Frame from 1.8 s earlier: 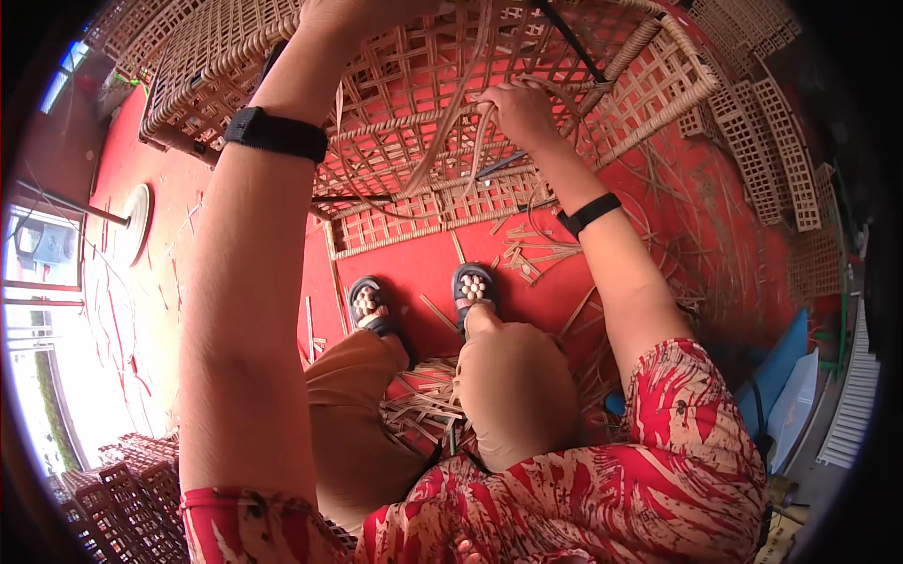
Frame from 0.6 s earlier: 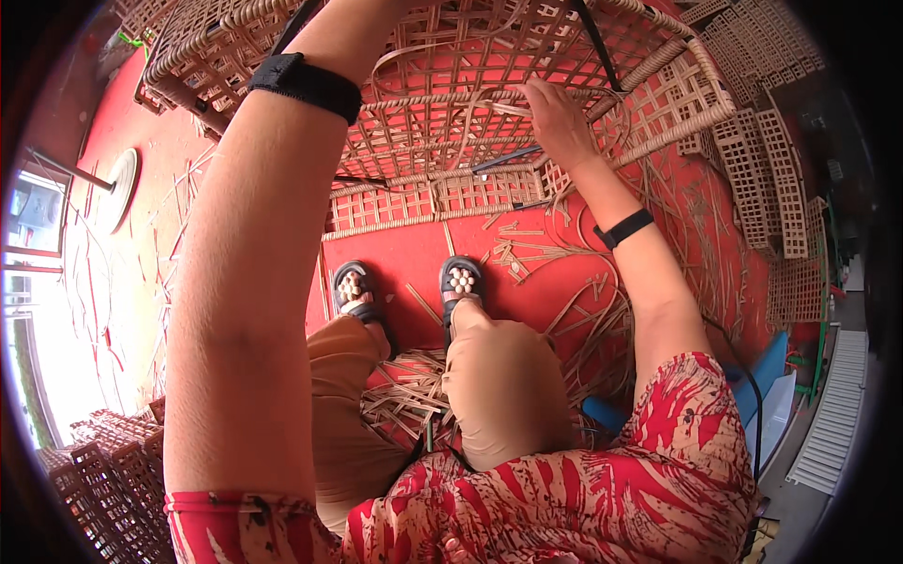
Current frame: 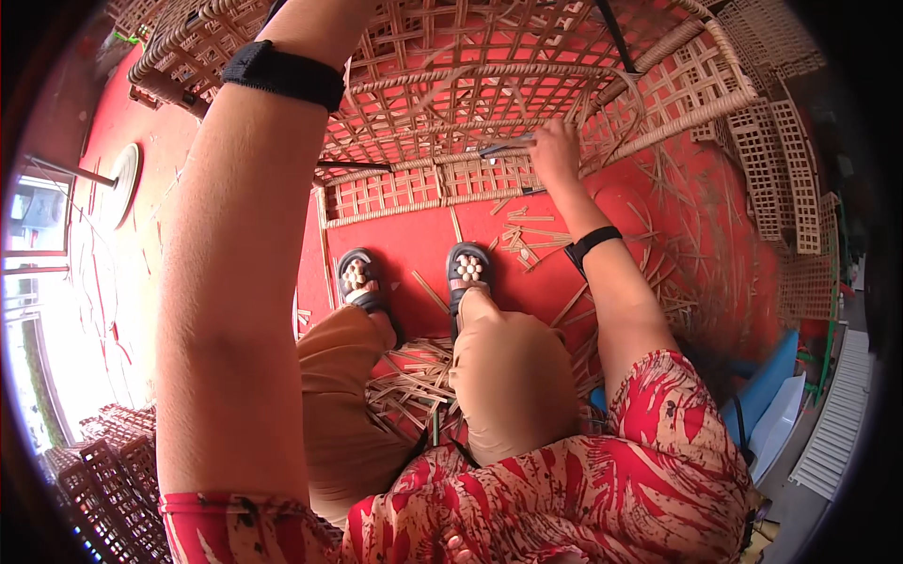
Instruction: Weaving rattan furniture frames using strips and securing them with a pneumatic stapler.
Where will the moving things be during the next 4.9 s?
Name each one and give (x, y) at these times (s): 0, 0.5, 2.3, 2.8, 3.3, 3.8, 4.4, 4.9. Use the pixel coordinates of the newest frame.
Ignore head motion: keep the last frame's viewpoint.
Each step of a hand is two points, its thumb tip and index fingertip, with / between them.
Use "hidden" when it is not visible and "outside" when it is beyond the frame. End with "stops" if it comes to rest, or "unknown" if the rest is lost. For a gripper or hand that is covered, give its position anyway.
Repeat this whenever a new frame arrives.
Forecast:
woven rattan furniture frame: (444, 85) (432, 93) (436, 107) (445, 104) (461, 98) (461, 97) (486, 100) (472, 81)
long flat rattan strip: (529, 127) (509, 112) (497, 142) (497, 129) (522, 232) (530, 266) (489, 200) (517, 208)
right hand: (534, 142)/(537, 135) (511, 107)/(520, 114) (490, 135)/(492, 133) (494, 125)/(500, 127) (523, 247)/(515, 249) (517, 319)/(504, 328) (500, 131)/(544, 125) (525, 259)/(527, 259)

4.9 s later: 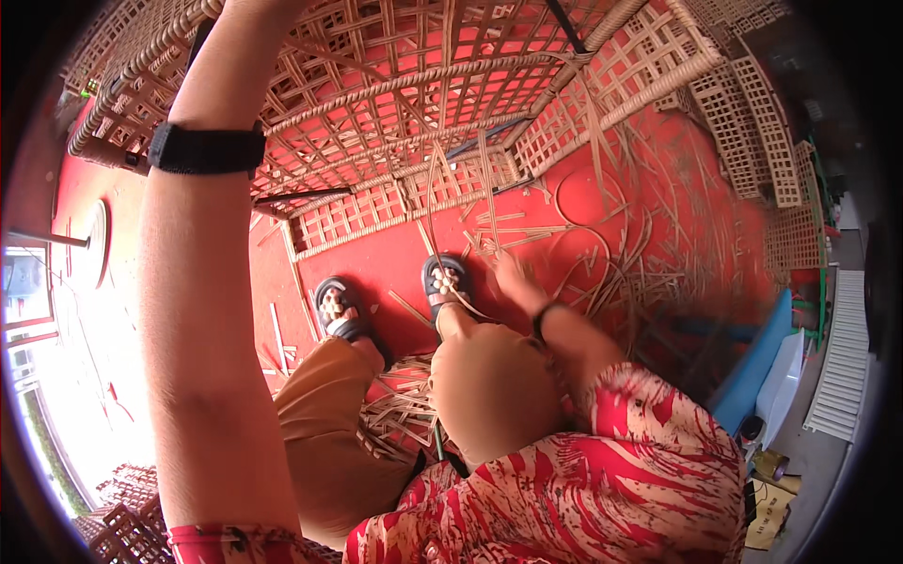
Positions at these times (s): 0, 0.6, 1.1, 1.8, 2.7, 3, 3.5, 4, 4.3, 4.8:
woven rattan furniture frame: (402, 96) (409, 103) (407, 103) (439, 101) (452, 88) (431, 76) (438, 108) (407, 93) (444, 87) (509, 99)
long flat rattan strip: (490, 211) (479, 232) (474, 215) (523, 242) (485, 144) (435, 138) (444, 218) (427, 199) (436, 189) (562, 138)
right hand: (505, 263)/(507, 263) (484, 291)/(483, 294) (501, 135)/(504, 136) (541, 378)/(545, 372) (479, 160)/(495, 143) (435, 150)/(440, 149) (417, 190)/(418, 197) (428, 181)/(431, 187) (444, 185)/(450, 191) (618, 156)/(615, 156)

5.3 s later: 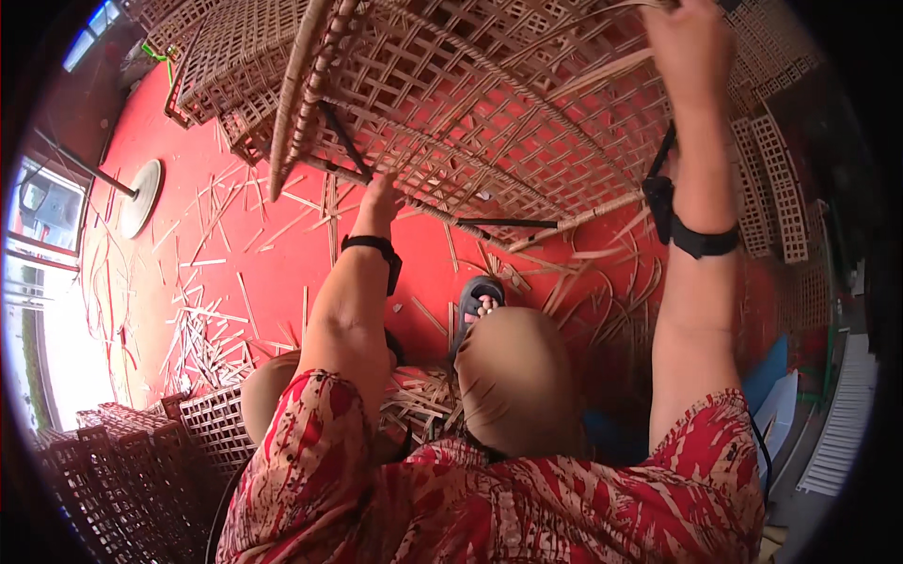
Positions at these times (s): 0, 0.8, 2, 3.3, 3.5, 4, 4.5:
woven rattan furniture frame: (487, 106) (442, 217) (273, 446) (288, 507) (278, 495) stops
long flat rattan strip: (614, 68) (346, 270) outside hidden hidden hidden hidden
left hand: (391, 172)/(396, 175) (279, 238)/(244, 142) (184, 533)/(132, 536) outside unknown
right hand: outside (333, 244)/(320, 208) outside unknown

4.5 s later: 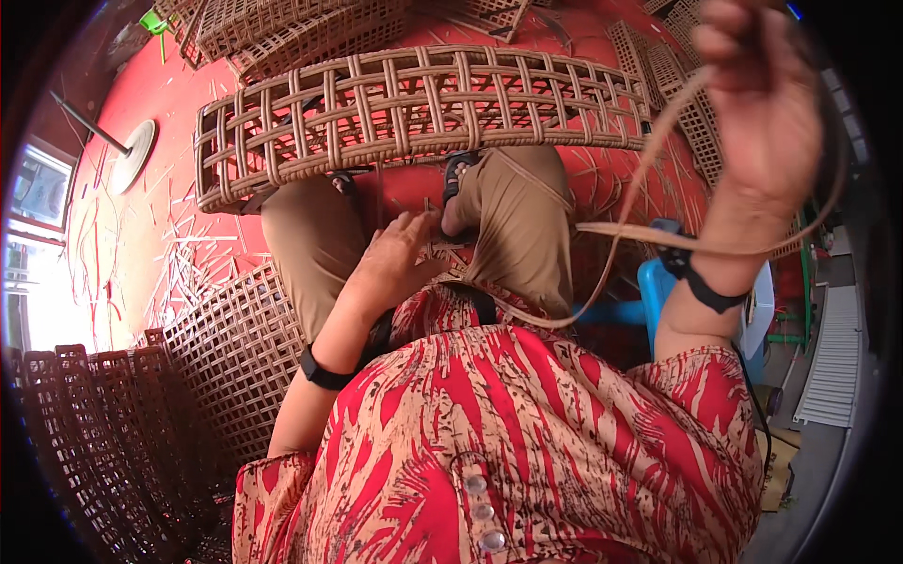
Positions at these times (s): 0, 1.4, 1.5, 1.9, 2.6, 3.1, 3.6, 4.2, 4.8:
woven rattan furniture frame: (423, 113) (423, 113) (423, 113) (414, 110) (418, 167) stops
long flat rattan strip: (628, 211) (525, 224) (499, 158) (558, 191) (484, 46) (448, 262) (361, 302) (520, 262) (517, 229)
left hand: (433, 257)/(428, 218) (401, 239)/(393, 235) (417, 236)/(406, 221) (382, 170)/(362, 117) (247, 261)/(214, 165) (486, 385)/(474, 266) (276, 348)/(294, 352) (258, 422)/(251, 414) (227, 334)/(188, 325)
right hand: (686, 13)/outside (823, 166)/(803, 99) (746, 129)/(721, 65) unknown

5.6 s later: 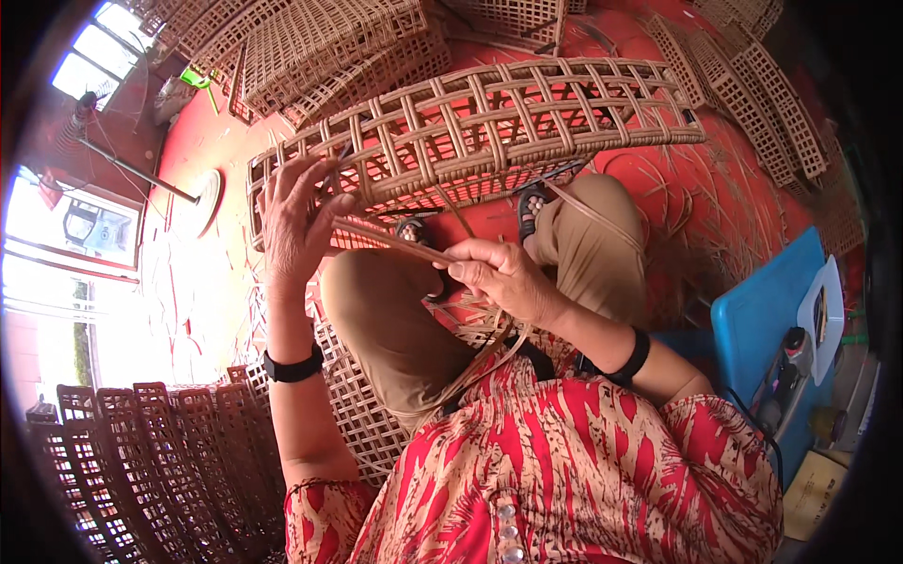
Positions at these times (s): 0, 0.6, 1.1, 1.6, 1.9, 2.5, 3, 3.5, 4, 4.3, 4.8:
woven rattan furniture frame: (473, 138) (446, 116) (429, 124) (412, 115) (405, 96) (400, 84) (401, 79) (400, 73) (415, 110) (389, 115) (231, 45)
long flat rattan strip: (430, 255) (464, 231) (397, 108) (402, 104) (387, 87) (381, 88) (383, 85) (383, 81) (369, 41) (325, 29) (265, 10)
left hand: (346, 196)/(330, 162) (306, 134)/(306, 116) (333, 69)/(344, 61) (354, 62)/(362, 65) (352, 57)/(359, 59) (351, 66)/(356, 64) (348, 65)/(356, 62) (360, 57)/(362, 59) (360, 40)/(367, 41) (316, 18)/(323, 20) (243, 12)/outside
right hand: (456, 265)/(446, 270) (426, 158)/(418, 162) (381, 113)/(374, 101) (422, 105)/(405, 112) (395, 125)/(404, 116) (393, 115)/(400, 105) (394, 112)/(400, 101) (397, 109)/(402, 96) (402, 99)/(405, 83) (423, 110)/(420, 90) (277, 0)/(283, 10)

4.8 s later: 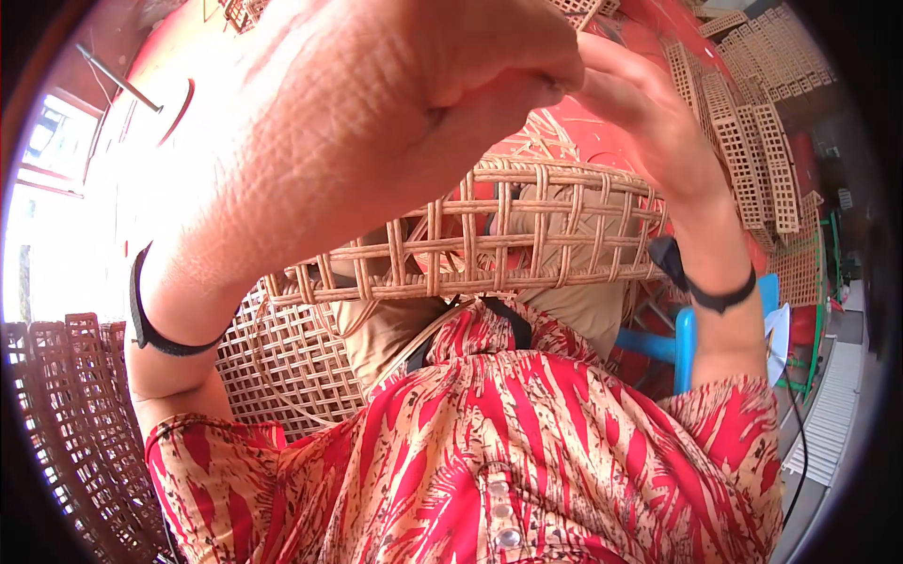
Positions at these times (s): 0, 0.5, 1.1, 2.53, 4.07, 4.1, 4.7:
woven rattan furniture frame: (473, 226) (484, 153) (482, 126) (568, 193) (517, 222) (518, 224) (530, 221)
long flat rattan strip: (553, 96) (496, 105) (492, 88) (522, 142) (478, 155) (477, 157) (512, 137)
left hand: (533, 83)/(580, 65) (425, 114)/(430, 107) (446, 99)/(443, 102) (565, 122)/(571, 98) (455, 177)/(450, 142) (454, 178)/(450, 144) (418, 242)/(402, 195)
right hand: (576, 76)/(527, 57) (481, 73)/(478, 82) (469, 88)/(465, 102) (518, 111)/(489, 141) (499, 160)/(474, 148) (497, 161)/(472, 150) (525, 117)/(503, 100)

